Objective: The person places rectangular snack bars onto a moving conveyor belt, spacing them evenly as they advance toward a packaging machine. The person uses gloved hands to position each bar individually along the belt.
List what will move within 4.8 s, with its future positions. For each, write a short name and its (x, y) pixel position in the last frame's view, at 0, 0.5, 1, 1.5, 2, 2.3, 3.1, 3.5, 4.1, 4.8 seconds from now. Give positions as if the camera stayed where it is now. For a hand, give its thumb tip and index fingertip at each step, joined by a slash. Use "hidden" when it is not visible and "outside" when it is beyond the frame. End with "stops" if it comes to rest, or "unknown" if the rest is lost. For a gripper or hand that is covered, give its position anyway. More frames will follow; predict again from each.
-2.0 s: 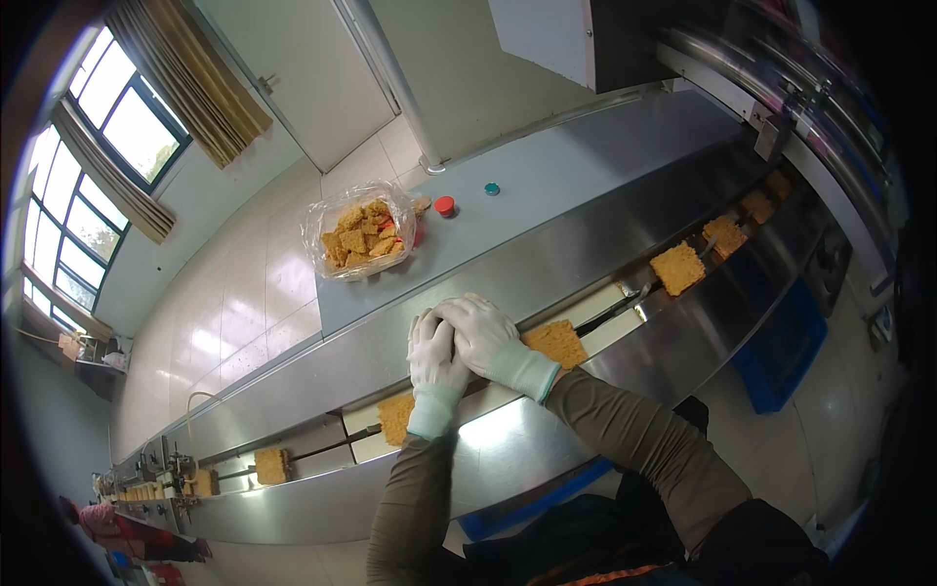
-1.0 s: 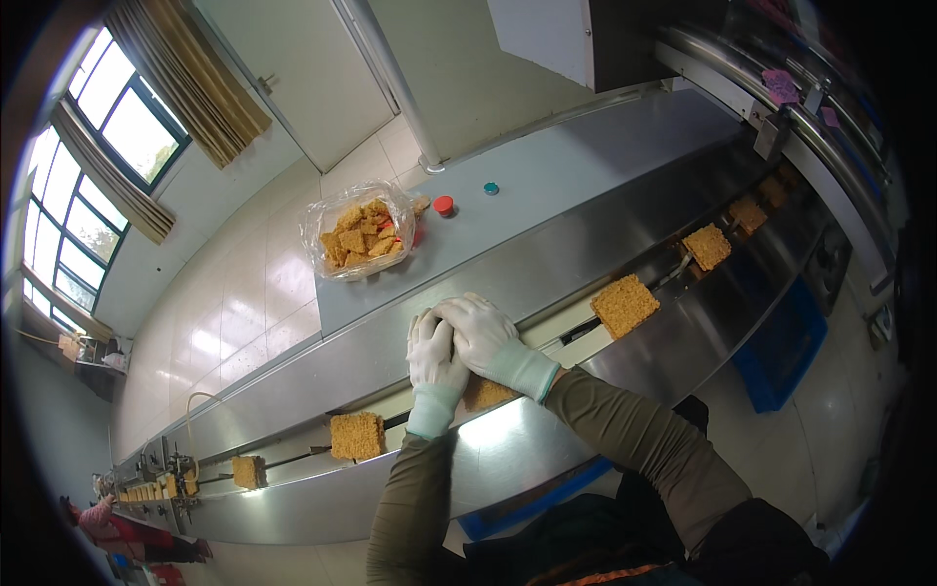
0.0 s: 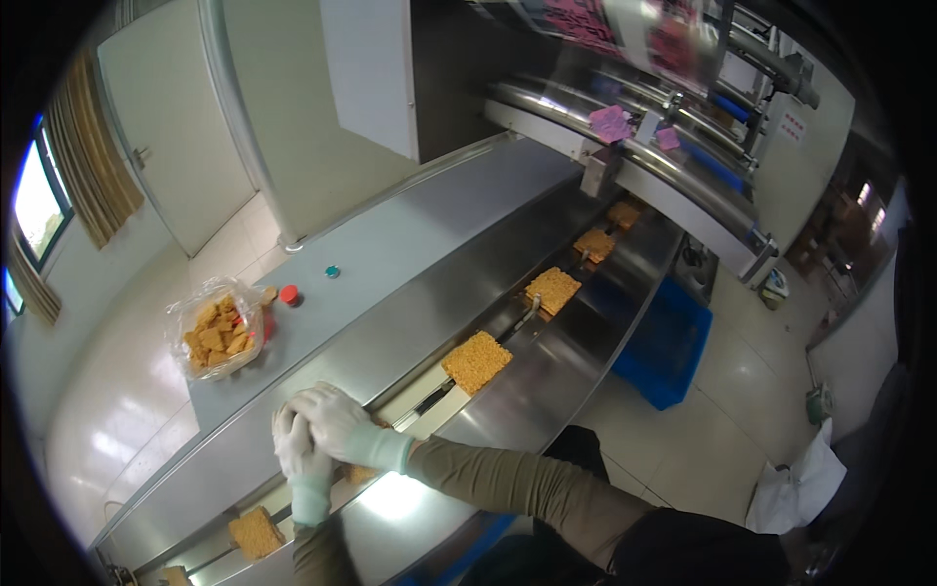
golden rectangular snack bar: hidden hidden hidden hidden hidden hidden (420, 395) (464, 349) (361, 373) (352, 377)
left hand: (325, 424)/(311, 409) (325, 426)/(310, 409) (324, 458)/(302, 439) (208, 552)/(193, 549) (236, 543)/(213, 531) (237, 536)/(222, 528) (213, 573)/(197, 569) (208, 579)/(196, 576) (211, 572)/(198, 570) (206, 568)/(198, 568)
right hand: (307, 418)/(296, 404) (311, 418)/(296, 403) (334, 420)/(320, 409) (358, 435)/(353, 415) (389, 455)/(392, 429) (388, 446)/(390, 425) (418, 405)/(435, 364) (460, 365)/(475, 323) (357, 389)/(367, 338) (422, 356)/(427, 326)

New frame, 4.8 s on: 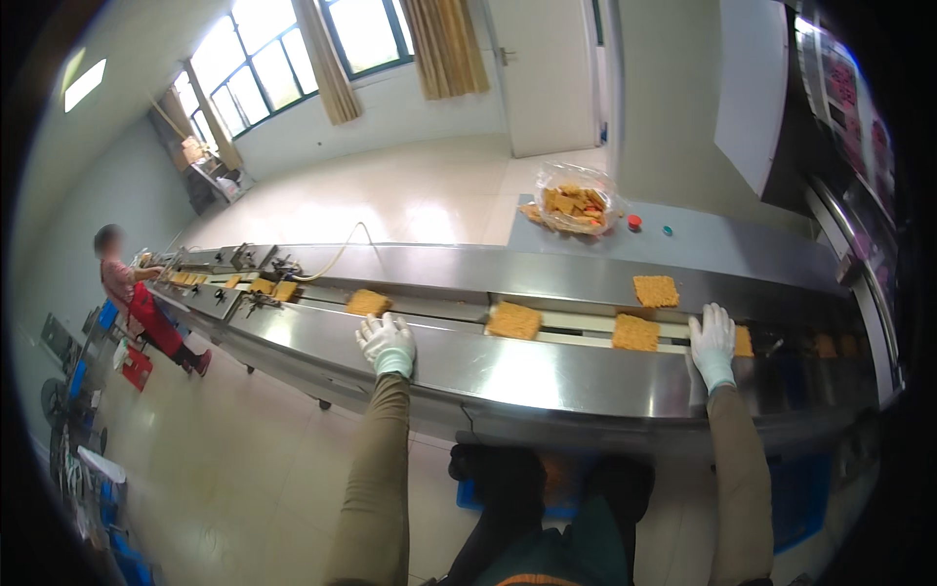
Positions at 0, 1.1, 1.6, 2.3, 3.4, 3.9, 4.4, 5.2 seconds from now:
golden rectangular snack bar: (656, 290) (656, 290) (656, 290) (656, 290) (580, 298) (602, 332) (602, 332) hidden
right hand: (693, 321)/(708, 307) (708, 316)/(720, 305) (698, 326)/(711, 308) (703, 327)/(714, 311) (588, 315)/(588, 305) (629, 319)/(639, 297) (658, 306)/(673, 287) (731, 328)/(754, 322)

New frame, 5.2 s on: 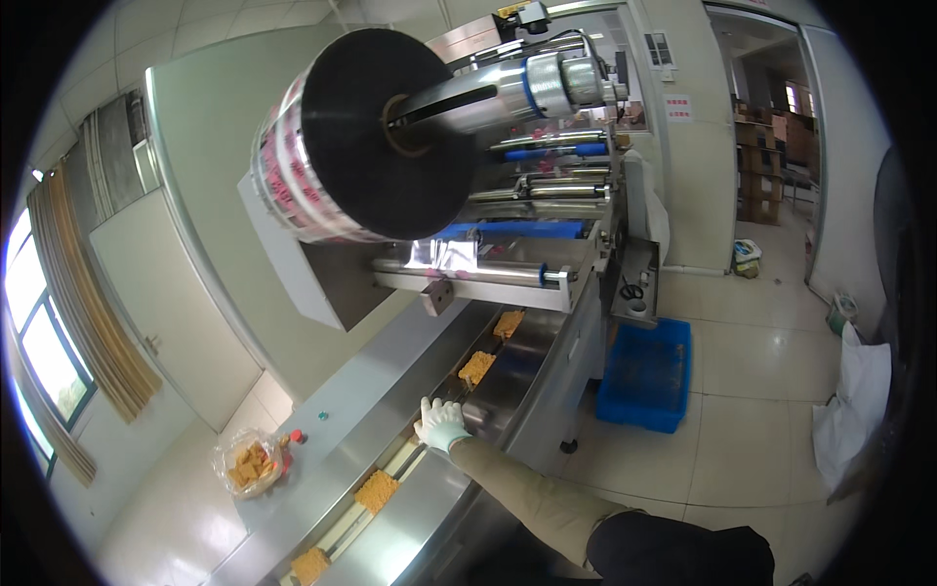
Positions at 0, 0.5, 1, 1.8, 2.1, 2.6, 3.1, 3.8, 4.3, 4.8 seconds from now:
golden rectangular snack bar: hidden hidden hidden hidden hidden hidden hidden hidden (518, 319) (544, 285)
right hand: (417, 423)/(428, 398) (414, 429)/(421, 415) (363, 488)/(363, 471) (362, 488)/(363, 469) (362, 487)/(362, 469) (362, 489)/(362, 469) (362, 488)/(362, 470) (416, 413)/(416, 409) (521, 309)/(526, 302) (556, 271)/(562, 266)

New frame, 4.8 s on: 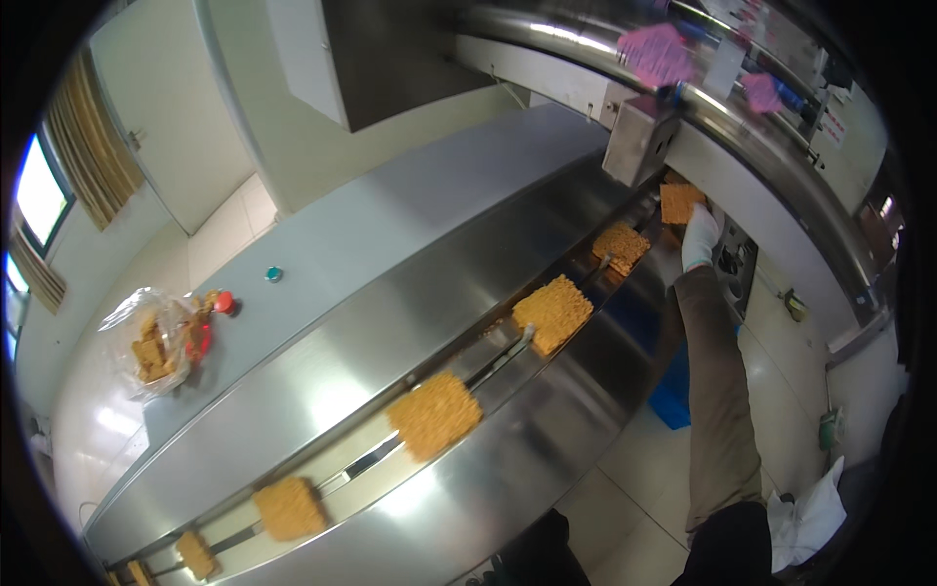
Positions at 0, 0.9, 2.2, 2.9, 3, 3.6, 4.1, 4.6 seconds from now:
golden rectangular snack bar: (681, 204) (248, 465) (189, 452) (189, 452) (193, 468) (234, 518) (234, 518) hidden
left hand: outside (168, 579)/(160, 581) stops
right hand: (698, 195)/(704, 193) (252, 437)/(249, 418) (292, 446)/(282, 412) (216, 479)/(200, 445) (212, 486)/(205, 471) (261, 525)/(270, 503) (281, 486)/(275, 423) (305, 448)/(313, 383)

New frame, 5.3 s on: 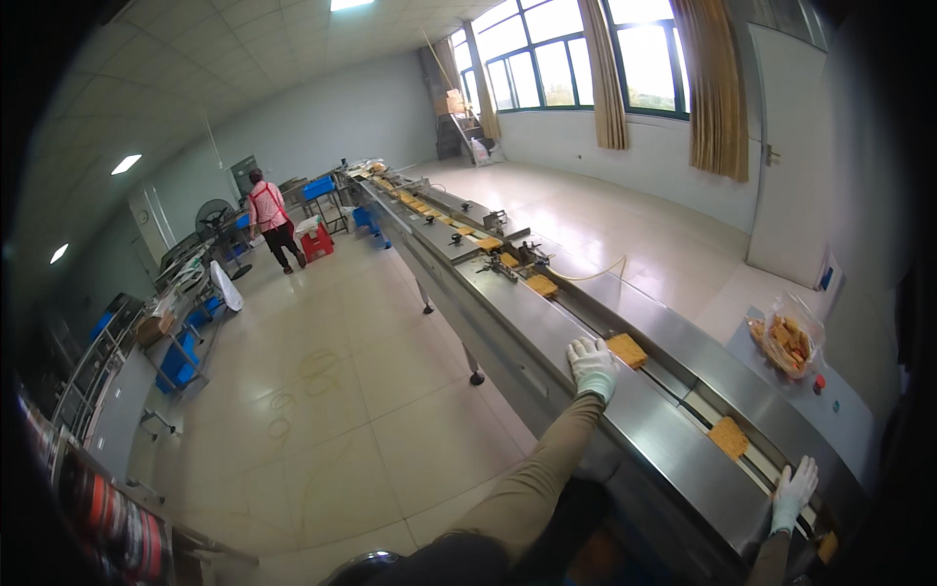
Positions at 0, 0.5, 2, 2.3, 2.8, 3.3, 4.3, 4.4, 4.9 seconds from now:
left hand: (610, 353)/(595, 341) (612, 354)/(598, 341) (610, 353)/(595, 340) (612, 354)/(595, 341) (620, 355)/(607, 338) (590, 339)/(577, 328) (587, 323)/(572, 318) (586, 320)/(571, 317) (594, 325)/(578, 319)
right hand: (790, 471)/(808, 459) (792, 473)/(810, 460) (790, 475)/(808, 461) (790, 475)/(809, 461) (795, 479)/(812, 467) (783, 493)/(802, 476) (809, 507)/(813, 506) stops

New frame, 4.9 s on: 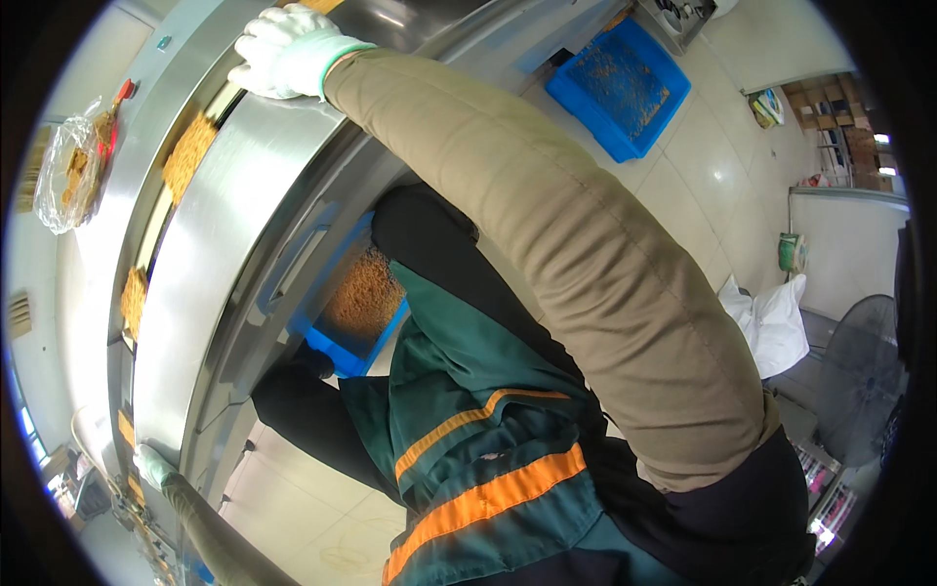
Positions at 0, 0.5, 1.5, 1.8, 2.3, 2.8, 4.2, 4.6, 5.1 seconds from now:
left hand: (138, 444)/(144, 450) (142, 448)/(146, 456) (146, 446)/(152, 454) (149, 447)/(152, 454) (154, 444)/(153, 454) (153, 438)/(152, 448) (151, 439)/(152, 449) (149, 429)/(148, 441) (146, 425)/(146, 437)
right hand: (232, 72)/(245, 50) (236, 61)/(250, 43) (260, 51)/(287, 39) (266, 57)/(293, 58) (266, 68)/(291, 69) (199, 139)/(190, 102) (209, 121)/(212, 81) (219, 110)/(222, 71) (225, 99)/(226, 64)

